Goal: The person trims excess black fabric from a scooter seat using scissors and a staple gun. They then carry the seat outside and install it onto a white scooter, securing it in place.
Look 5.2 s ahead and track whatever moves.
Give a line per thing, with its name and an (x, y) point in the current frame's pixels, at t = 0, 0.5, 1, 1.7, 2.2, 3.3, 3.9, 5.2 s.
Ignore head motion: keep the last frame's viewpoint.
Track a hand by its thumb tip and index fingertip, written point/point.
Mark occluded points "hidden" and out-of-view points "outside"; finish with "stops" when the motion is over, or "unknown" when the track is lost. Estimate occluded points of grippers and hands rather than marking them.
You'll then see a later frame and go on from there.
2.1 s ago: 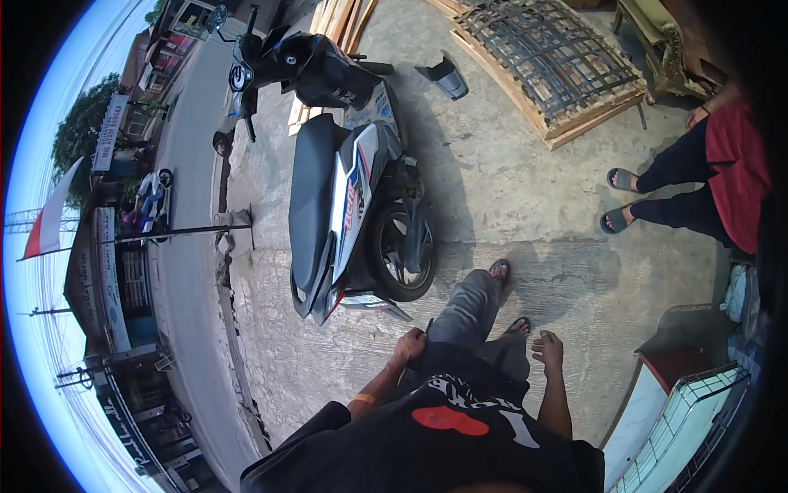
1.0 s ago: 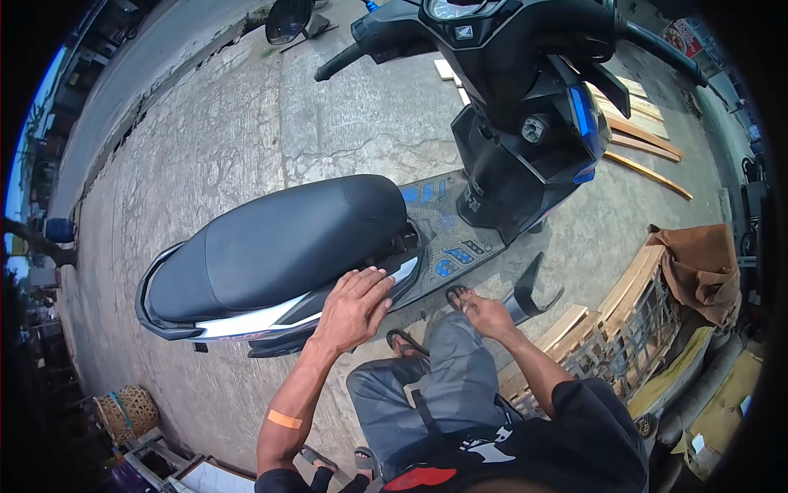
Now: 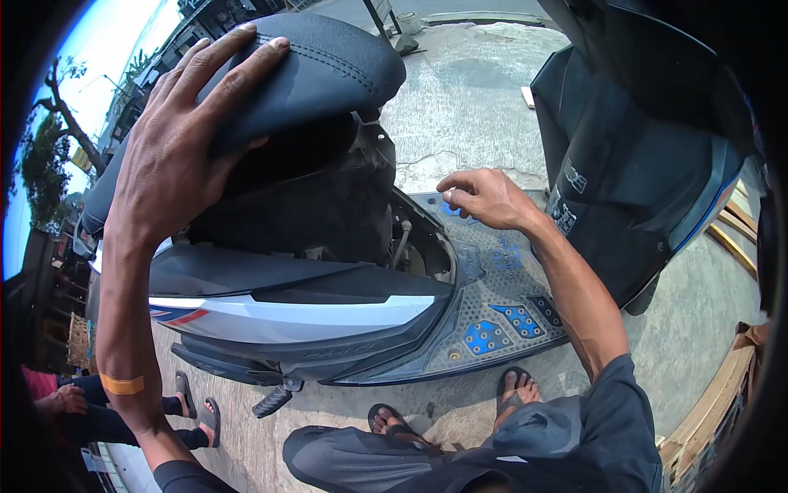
black scooter seat: (252, 105) (140, 64) (275, 95) (297, 120) (249, 83) (223, 120) (235, 118) (174, 125)
long metal hinge bolt: hidden (288, 201) hidden hidden hidden hidden (406, 127) hidden
right hand: (448, 196)/(443, 192) (274, 134)/(264, 127) (294, 186)/(290, 189) (354, 156)/(347, 156) (321, 190)/(313, 185) (357, 114)/(351, 118) (427, 119)/(426, 115) (395, 114)/(384, 111)

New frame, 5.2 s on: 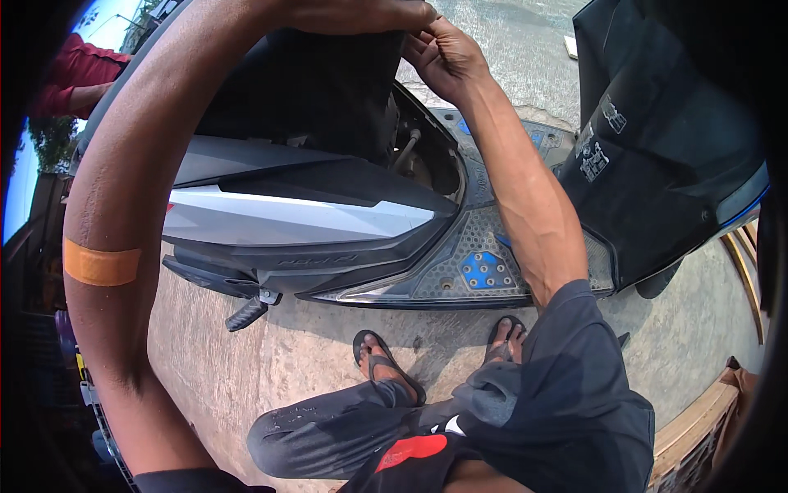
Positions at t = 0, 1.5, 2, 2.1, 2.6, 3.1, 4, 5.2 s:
black scooter seat: (172, 25) hidden (146, 84) (159, 77) (242, 45) (241, 97) hidden hidden
left hand: (420, 3)/outside (445, 229)/(433, 185) outside outside outside (90, 142)/(76, 175) unknown
right hand: (418, 10)/(406, 9) (406, 36)/(396, 19) (419, 46)/(416, 24) (407, 37)/(410, 20) (427, 11)/(407, 15) outside unknown

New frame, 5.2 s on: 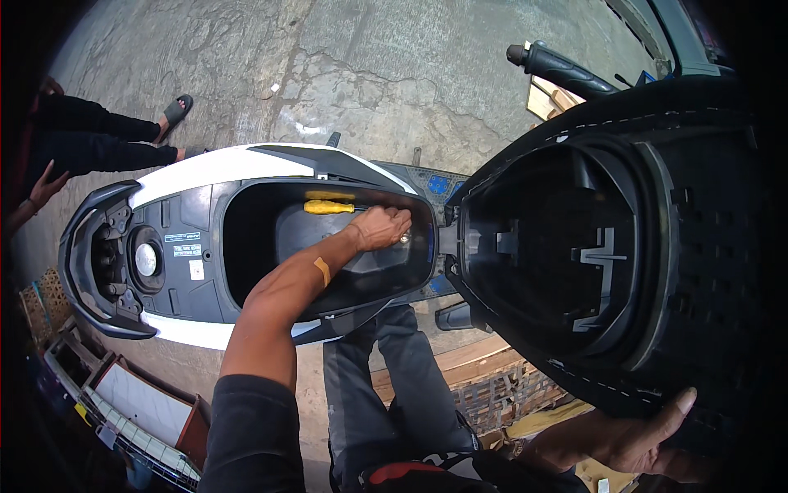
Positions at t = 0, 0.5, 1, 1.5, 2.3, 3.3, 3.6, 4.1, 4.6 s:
black scooter seat: (603, 253) (604, 253) (611, 259) (630, 316) (634, 323) (653, 309) (676, 336) (174, 289) (189, 300)
left hand: (398, 230)/(398, 224) (389, 220)/(392, 214) (386, 222)/(389, 216) (387, 212)/(390, 206) (373, 216)/(372, 211) (388, 216)/(384, 215) (324, 277)/(324, 279) (282, 421)/(284, 420) (270, 417)/(274, 414)
right hand: (683, 403)/(705, 428) (683, 410)/(702, 406) (677, 393)/(708, 417) (649, 360)/(705, 428) (649, 365)/(699, 441) (635, 376)/(698, 421) unknown

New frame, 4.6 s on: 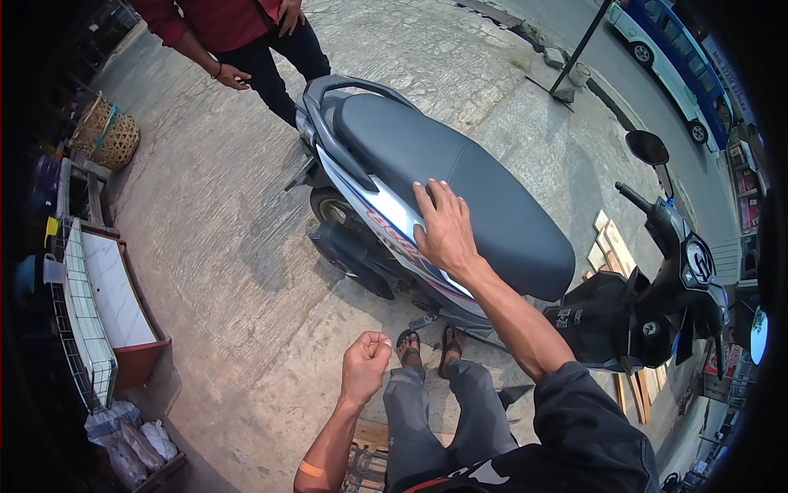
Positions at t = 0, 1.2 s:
black scooter seat: (458, 191) (534, 272)
left hand: (388, 339)/(388, 342) (527, 322)/(534, 311)
right hand: (424, 226)/(418, 185) (524, 331)/(526, 324)

